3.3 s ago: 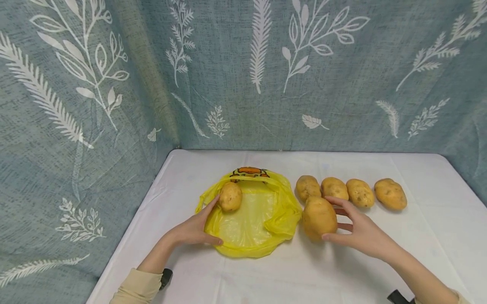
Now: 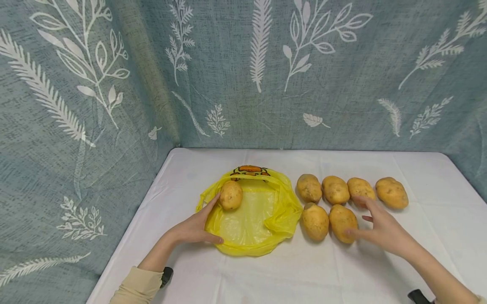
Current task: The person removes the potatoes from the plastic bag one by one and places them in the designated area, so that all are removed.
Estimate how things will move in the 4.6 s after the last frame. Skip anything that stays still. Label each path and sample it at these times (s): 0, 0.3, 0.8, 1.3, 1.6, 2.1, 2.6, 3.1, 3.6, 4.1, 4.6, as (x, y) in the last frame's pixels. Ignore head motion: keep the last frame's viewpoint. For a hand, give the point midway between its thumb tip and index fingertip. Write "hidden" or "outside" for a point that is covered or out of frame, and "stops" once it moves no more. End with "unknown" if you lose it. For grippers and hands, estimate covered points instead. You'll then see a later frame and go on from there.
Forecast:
right hand: (335, 210) (330, 205) (315, 202) (299, 198) (289, 196) (270, 194) (252, 192) (239, 192) (229, 192) (223, 193) (222, 193)

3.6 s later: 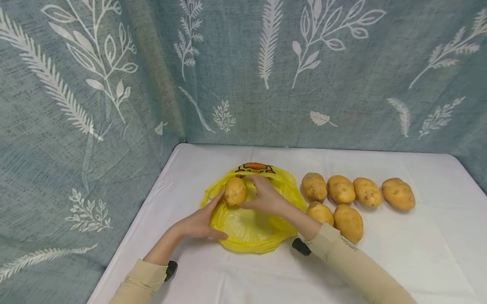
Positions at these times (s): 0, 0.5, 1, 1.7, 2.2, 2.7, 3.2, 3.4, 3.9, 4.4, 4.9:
light yellow potato: (235, 192) (236, 192) (235, 192) (236, 194) (242, 195) (251, 197) (263, 198) (267, 199) (280, 200) (296, 202) (319, 206)
right hand: (234, 188) (228, 189) (226, 189) (228, 191) (233, 193) (242, 194) (254, 194) (258, 195) (270, 197) (286, 199) (309, 202)

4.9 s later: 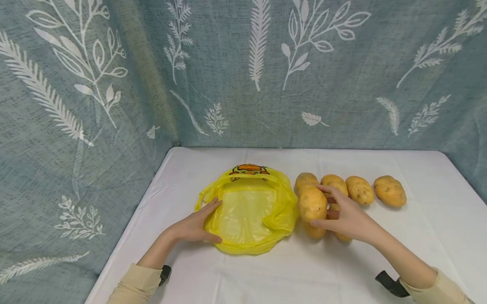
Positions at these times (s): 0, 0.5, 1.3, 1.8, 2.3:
light yellow potato: (313, 205) (331, 206) (367, 215) (376, 222) (372, 227)
right hand: (302, 201) (322, 203) (358, 210) (364, 219) (359, 224)

